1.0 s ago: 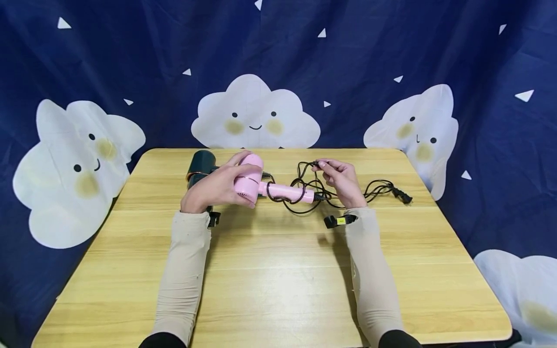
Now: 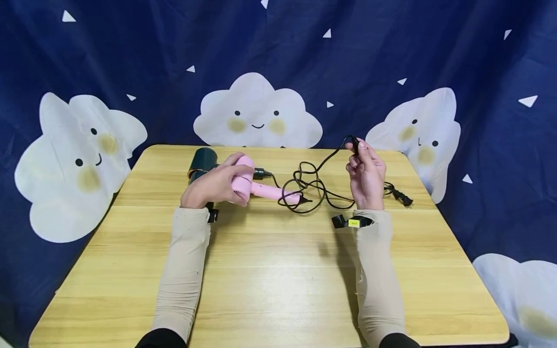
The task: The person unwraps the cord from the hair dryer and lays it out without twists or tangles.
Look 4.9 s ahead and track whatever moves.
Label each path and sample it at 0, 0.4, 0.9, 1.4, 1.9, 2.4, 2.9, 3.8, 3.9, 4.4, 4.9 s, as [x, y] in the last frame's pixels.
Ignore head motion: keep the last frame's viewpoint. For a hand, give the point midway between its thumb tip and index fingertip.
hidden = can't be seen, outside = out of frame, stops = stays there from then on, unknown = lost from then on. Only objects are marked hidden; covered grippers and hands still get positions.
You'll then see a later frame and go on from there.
pink hair dryer with black cord: [254, 189] [253, 186] [248, 180] [244, 177] [242, 171] [241, 168] [240, 166] [250, 173] [253, 176] [259, 183] [257, 183]
left hand: [248, 190] [247, 188] [243, 181] [239, 177] [235, 172] [234, 170] [233, 169] [244, 175] [247, 177] [253, 184] [251, 184]
right hand: [357, 141] [351, 140] [332, 147] [315, 158] [311, 166] [306, 176] [301, 183] [314, 177] [317, 174] [324, 164] [331, 156]

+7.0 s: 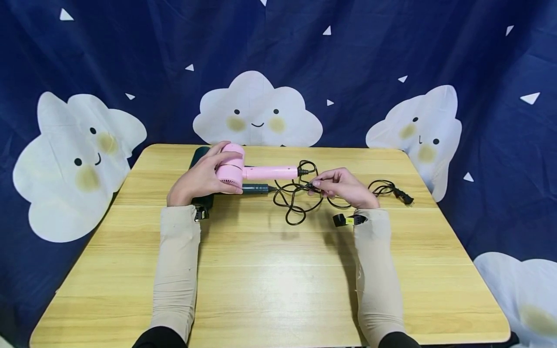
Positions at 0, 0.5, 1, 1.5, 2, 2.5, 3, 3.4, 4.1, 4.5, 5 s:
pink hair dryer with black cord: [246, 173] [248, 175] [250, 179] [249, 181] [243, 181] [233, 183] [217, 192] [214, 211] [212, 233] stops
left hand: [239, 174] [241, 176] [243, 178] [242, 181] [237, 181] [226, 184] [209, 196] [205, 216] [203, 236] stops
right hand: [311, 185] [316, 176] [324, 163] [335, 155] [334, 168] [337, 202] [358, 211] [368, 215] [390, 214] [404, 209] [409, 209]

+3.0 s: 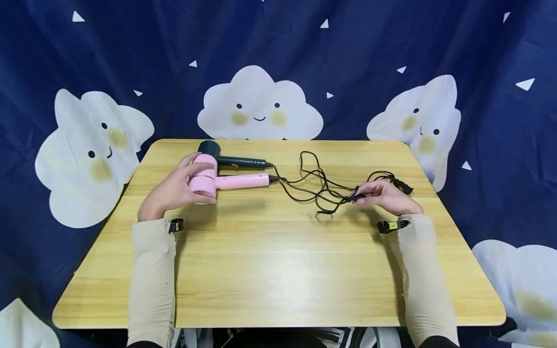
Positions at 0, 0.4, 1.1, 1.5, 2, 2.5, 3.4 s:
pink hair dryer with black cord: [219, 183] [217, 201] [215, 221] stops
left hand: [211, 186] [208, 204] [207, 224] [206, 224] [203, 224] [205, 221] [195, 206]
right hand: [356, 200] [366, 204] [387, 204] [402, 199] [407, 199] [403, 201] [399, 196]

